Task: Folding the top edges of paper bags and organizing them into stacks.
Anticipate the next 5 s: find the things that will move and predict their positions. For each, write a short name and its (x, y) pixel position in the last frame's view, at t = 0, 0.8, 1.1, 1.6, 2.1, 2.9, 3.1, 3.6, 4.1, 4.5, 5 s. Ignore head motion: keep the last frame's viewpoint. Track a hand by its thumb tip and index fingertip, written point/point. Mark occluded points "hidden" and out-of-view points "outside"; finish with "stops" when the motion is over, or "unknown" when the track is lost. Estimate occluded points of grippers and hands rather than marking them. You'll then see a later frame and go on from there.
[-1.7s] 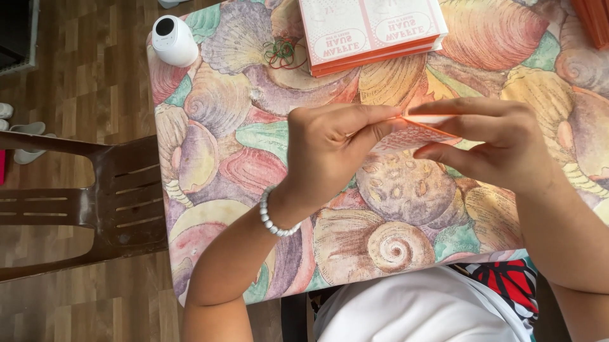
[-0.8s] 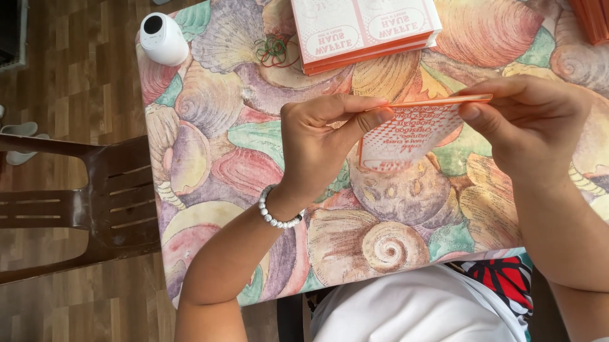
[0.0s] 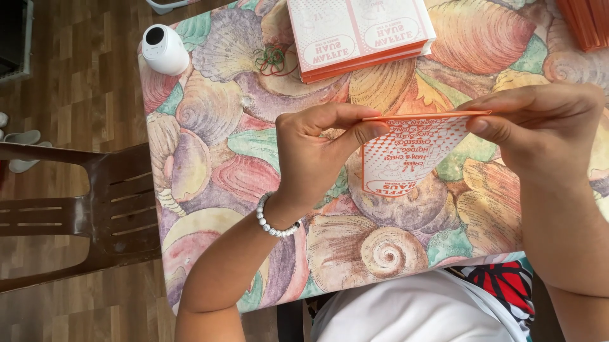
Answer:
folded orange-and-white paper bag bundle: (411, 150) (424, 160) (430, 166) (406, 130) (427, 132) (429, 134) (429, 133) (430, 129) (430, 131) (423, 129) (428, 133)
left hand: (384, 128)/(376, 115) (386, 130)/(380, 122) (386, 125)/(383, 123) (357, 114)/(353, 111) (382, 145)/(392, 132) (383, 161)/(390, 121) (388, 163)/(388, 118) stops
right hand: (470, 127)/(483, 103) (486, 110)/(502, 98) (469, 95)/(480, 83) (359, 146)/(371, 148) (398, 171)/(403, 168) (444, 175)/(439, 167) (450, 182)/(444, 166) (447, 177)/(440, 164) (454, 171)/(456, 164) (424, 136)/(405, 113) (487, 114)/(482, 103)

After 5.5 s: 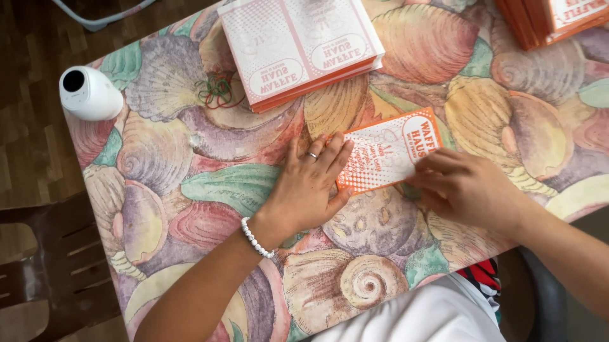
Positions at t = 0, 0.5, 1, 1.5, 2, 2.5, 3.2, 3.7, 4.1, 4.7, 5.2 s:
folded orange-and-white paper bag bundle: (388, 152) (419, 167) outside outside (490, 94) (510, 32) outside outside outside outside outside
left hand: (354, 188)/(350, 141) (358, 195)/(362, 142) (356, 182)/(351, 128) (356, 181)/(351, 132) (425, 153)/(433, 129) (430, 121)/(434, 95) (439, 124)/(424, 88) (433, 124)/(421, 91) stops
right hand: (412, 187)/(403, 178) (413, 124)/(411, 121) (575, 88)/(608, 41) outside (422, 162)/(408, 145) (425, 103)/(441, 83) unknown

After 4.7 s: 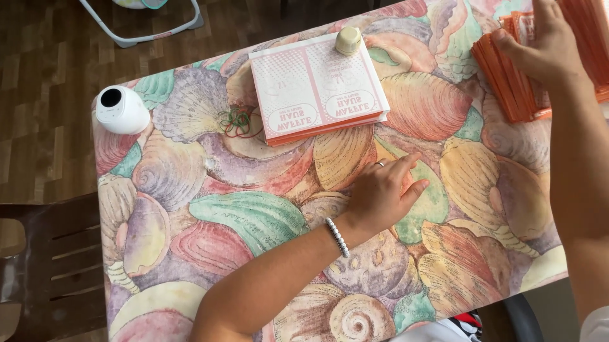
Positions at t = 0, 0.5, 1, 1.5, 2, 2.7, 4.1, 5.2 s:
folded orange-and-white paper bag bundle: (535, 57) (554, 80) (553, 71) (552, 59) (550, 57) (538, 58) stops
left hand: (427, 182)/(419, 154) (426, 181)/(419, 153) (426, 185)/(420, 156) (426, 186)/(422, 158) (425, 185)/(421, 157) (284, 140)/(282, 127) (276, 121)/(274, 118) (272, 119)/(268, 117)
right hand: (506, 28)/outside outside/(597, 97) (571, 113)/(561, 125) (573, 97)/(570, 113) (579, 93)/(564, 122) (322, 135)/(313, 120) (300, 123)/(291, 117) (296, 119)/(296, 117)

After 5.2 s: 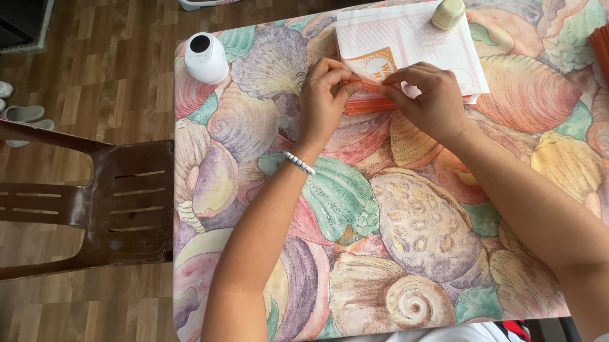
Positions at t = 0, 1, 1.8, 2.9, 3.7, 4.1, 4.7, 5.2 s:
bunch of unfolded white printed sheets: (409, 52) (410, 53) (410, 51) (401, 77) (404, 67) (357, 96) (399, 143) (377, 202)
small cream-colored bottle: (447, 13) (447, 13) (447, 13) (437, 11) (443, 11) (462, 5) stops
left hand: (362, 82)/(358, 79) (371, 93)/(375, 80) (381, 98)/(378, 91) (345, 51)/(341, 68) (354, 30)/(339, 43) (310, 86)/(308, 101) (340, 117)/(342, 114) (352, 157)/(355, 148)
right hand: (386, 86)/(386, 83) (391, 76)/(398, 42) (393, 88)/(405, 91) (454, 12)/outside (446, 14)/outside (587, 38)/outside outside outside

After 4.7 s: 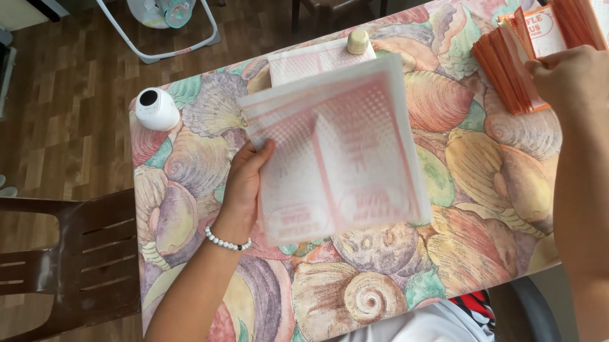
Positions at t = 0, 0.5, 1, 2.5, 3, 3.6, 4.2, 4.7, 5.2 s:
folded orange-and-white paper bag bundle: (523, 59) (539, 42) (433, 203) (446, 83) (459, 87) stops
bunch of unfolded white printed sheets: (333, 157) (329, 212) (361, 266) (373, 191) (373, 158) (378, 136) stops
left hand: (272, 143)/(275, 140) (295, 175)/(298, 167) (346, 208)/(353, 197) (322, 176)/(324, 166) (322, 150)/(324, 138) (319, 143)/(316, 128) (315, 145)/(314, 129) (312, 149)/(313, 156) (314, 152)/(316, 154)
right hand: (529, 61)/(533, 73) (576, 37)/(574, 29) (438, 162)/(428, 163) (442, 84)/(452, 68) (453, 91)/(439, 54) (422, 137)/(437, 89) (418, 137)/(425, 116) (414, 139)/(418, 131) (412, 142)/(417, 135)

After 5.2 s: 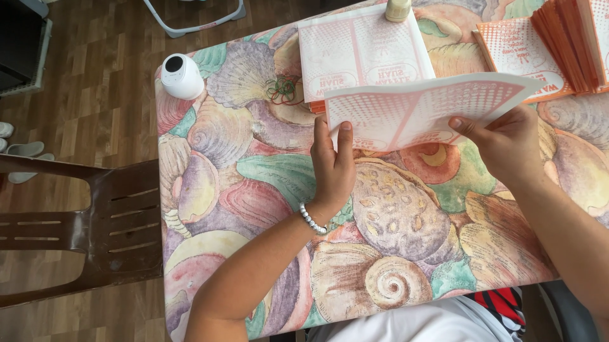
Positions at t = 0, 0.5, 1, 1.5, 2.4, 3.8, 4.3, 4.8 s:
bunch of unfolded white printed sheets: (415, 112) (415, 113) (404, 124) (412, 198) (408, 197) stops
left hand: (344, 125)/(345, 128) (342, 124)/(345, 131) (344, 135)/(347, 140) (336, 156)/(337, 145) (341, 157)/(346, 153) (342, 155)/(339, 169) (338, 160)/(338, 158) (350, 178)/(358, 159)
right hand: (452, 121)/(458, 113) (468, 115)/(540, 39) (402, 84)/(421, 95) (385, 150)/(383, 149) (404, 148)/(377, 149) (397, 161)/(366, 155) (394, 164)/(362, 157) (398, 164)/(379, 152)

